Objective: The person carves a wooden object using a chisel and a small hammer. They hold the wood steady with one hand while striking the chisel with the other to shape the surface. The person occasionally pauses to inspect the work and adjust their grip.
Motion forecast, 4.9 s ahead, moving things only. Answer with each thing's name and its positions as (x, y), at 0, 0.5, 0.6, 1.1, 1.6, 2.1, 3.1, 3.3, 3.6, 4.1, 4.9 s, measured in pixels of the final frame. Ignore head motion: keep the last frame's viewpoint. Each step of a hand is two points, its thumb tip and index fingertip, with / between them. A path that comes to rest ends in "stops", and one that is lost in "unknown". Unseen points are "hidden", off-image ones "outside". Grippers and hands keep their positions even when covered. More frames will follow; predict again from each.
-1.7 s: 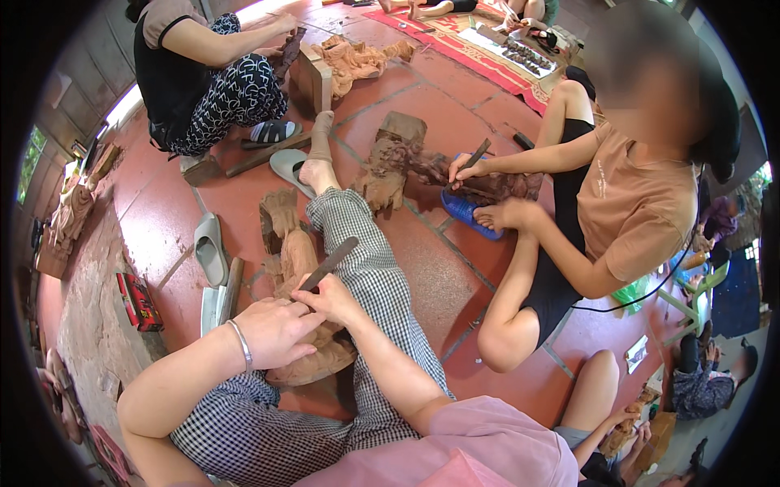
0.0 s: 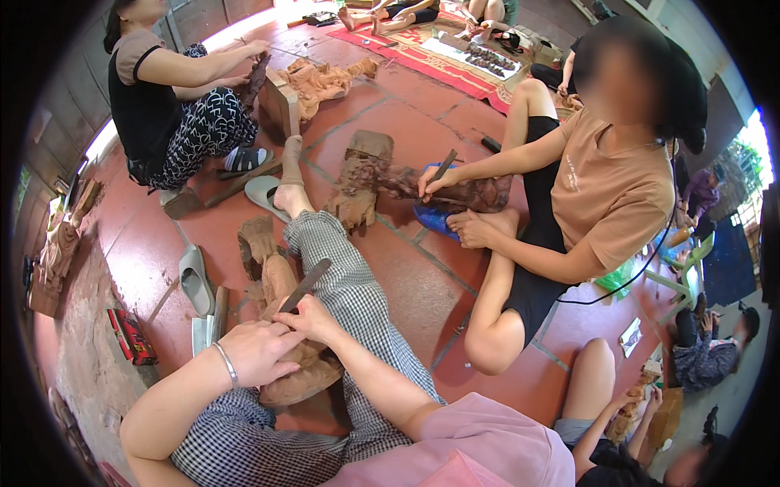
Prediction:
flat metal carving chisel: (305, 286) (304, 291) (305, 294) (302, 290) (303, 292) (328, 284) (310, 291) (313, 283) (311, 276) (312, 278) (304, 281)
left hand: (295, 371)/(298, 339) (291, 371)/(296, 339) (292, 370)/(297, 338) (290, 370)/(294, 337) (290, 371)/(297, 339) (308, 435)/(317, 407) (335, 455)/(328, 419) (337, 457)/(330, 421) (339, 459)/(332, 423) (338, 458)/(330, 422) (334, 460)/(325, 422)
right hand: (277, 319)/(282, 318) (277, 319)/(280, 318) (277, 320)/(280, 318) (275, 320)/(280, 318) (274, 320)/(281, 319) (284, 305)/(289, 305) (281, 327)/(285, 322) (285, 325)/(289, 322) (286, 321)/(289, 319) (285, 319)/(286, 319) (295, 328)/(292, 324)

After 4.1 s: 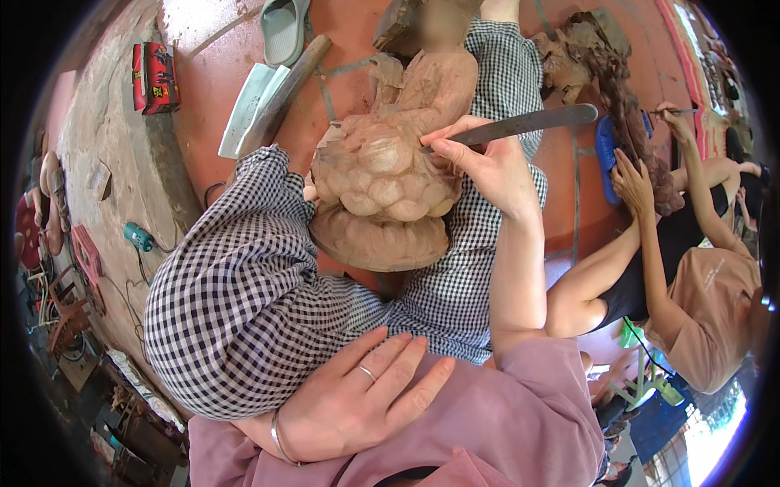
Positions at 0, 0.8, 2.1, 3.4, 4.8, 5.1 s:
flat metal carving chisel: (514, 127) (499, 121) (502, 131) (502, 129) (515, 240) (495, 245)
left hand: (424, 406)/(444, 363) (420, 409)/(441, 365) (423, 404)/(440, 360) (410, 407)/(433, 359) (376, 378)/(394, 338) (373, 372)/(383, 333)
right hand: (432, 146)/(430, 144) (439, 168)/(437, 158) (436, 168)/(434, 157) (431, 163)/(431, 155) (466, 206)/(462, 205) (433, 226)/(431, 226)

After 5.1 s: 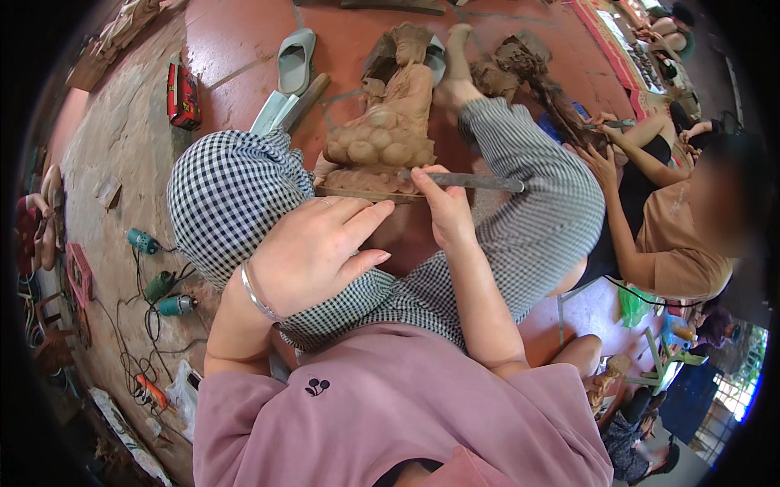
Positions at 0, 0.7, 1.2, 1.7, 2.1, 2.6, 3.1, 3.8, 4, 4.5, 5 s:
flat metal carving chisel: (464, 181) (467, 209) (466, 202) (425, 174) (427, 205) (430, 198) (436, 211) (421, 215) (414, 206) (400, 202) (405, 213)
left hand: (378, 258)/(384, 207) (361, 269)/(360, 219) (411, 207)/(415, 177) (448, 232)/(438, 239) (451, 247)/(448, 258) (404, 198)/(402, 159) (410, 204)/(404, 161) (402, 199)/(397, 168) (409, 200)/(387, 160) (404, 201)/(380, 159) (404, 204)/(389, 165)
right hand: (414, 173)/(413, 177) (418, 205)/(423, 205) (420, 181)/(423, 175) (442, 176)/(442, 155) (404, 188)/(408, 172) (406, 171)/(409, 165) (410, 181)/(415, 177) (399, 185)/(406, 183) (395, 179)/(405, 177) (385, 177)/(393, 170) (393, 185)/(403, 180)

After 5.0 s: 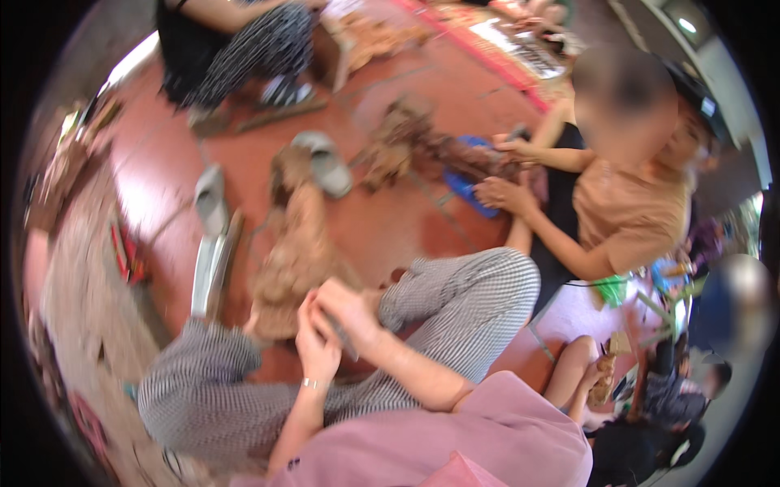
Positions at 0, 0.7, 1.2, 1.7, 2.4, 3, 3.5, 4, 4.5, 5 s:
flat metal carving chisel: (338, 330) (358, 318) (354, 315) (364, 316) (352, 318) (357, 321) (329, 338) (341, 344) hidden hidden
left hand: (336, 320)/(311, 290) (347, 325)/(320, 287) (348, 327)/(317, 287) (346, 325)/(321, 287) (341, 324)/(315, 287) (353, 337)/(319, 300) (331, 320)/(330, 312) (340, 332)/(338, 322) (352, 331)/(348, 315) (349, 330)/(345, 313)
right hand: (317, 312)/(324, 304) (328, 304)/(329, 299) (321, 302)/(323, 296) (329, 302)/(332, 297) (325, 307)/(325, 299) (332, 307)/(330, 295) (325, 306)/(312, 288) (326, 312)/(320, 300) (328, 307)/(326, 293) (329, 301)/(326, 287)

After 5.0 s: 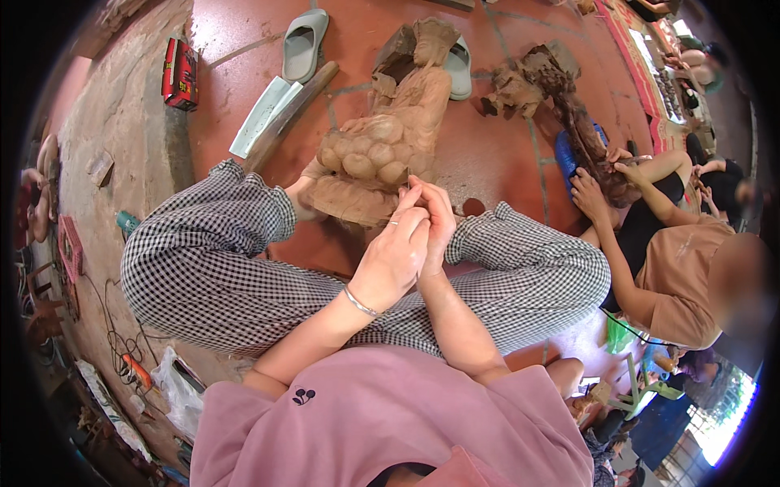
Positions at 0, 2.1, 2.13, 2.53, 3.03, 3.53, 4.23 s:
left hand: (420, 243)/(427, 222) (412, 239)/(420, 230) (411, 242)/(419, 232) (411, 244)/(417, 233) (404, 242)/(411, 234) (406, 226)/(412, 211) (411, 233)/(418, 217)
right hand: (405, 199)/(411, 183) (402, 210)/(406, 189) (401, 214)/(404, 192) (402, 212)/(405, 190) (395, 212)/(397, 190) (393, 203)/(395, 179) (398, 200)/(397, 180)

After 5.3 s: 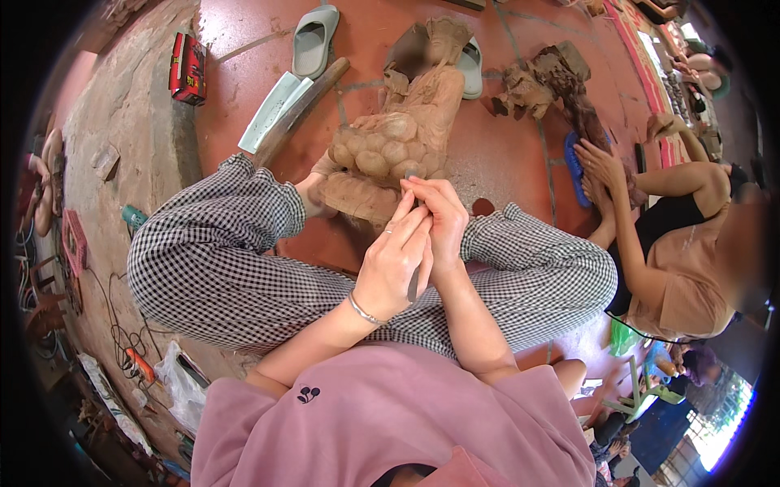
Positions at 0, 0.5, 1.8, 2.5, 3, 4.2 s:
flat metal carving chisel: (413, 247) (405, 249) (443, 244) (429, 249) (420, 234) (438, 219)
left hand: (424, 236)/(431, 215) (419, 231)/(428, 210) (403, 216)/(400, 184) (399, 223)/(407, 184) (391, 220)/(396, 177) (406, 220)/(409, 176)
right hand: (410, 203)/(408, 185) (409, 199)/(408, 179) (418, 203)/(423, 184) (413, 204)/(424, 204) (403, 192)/(410, 194) (415, 185)/(419, 185)

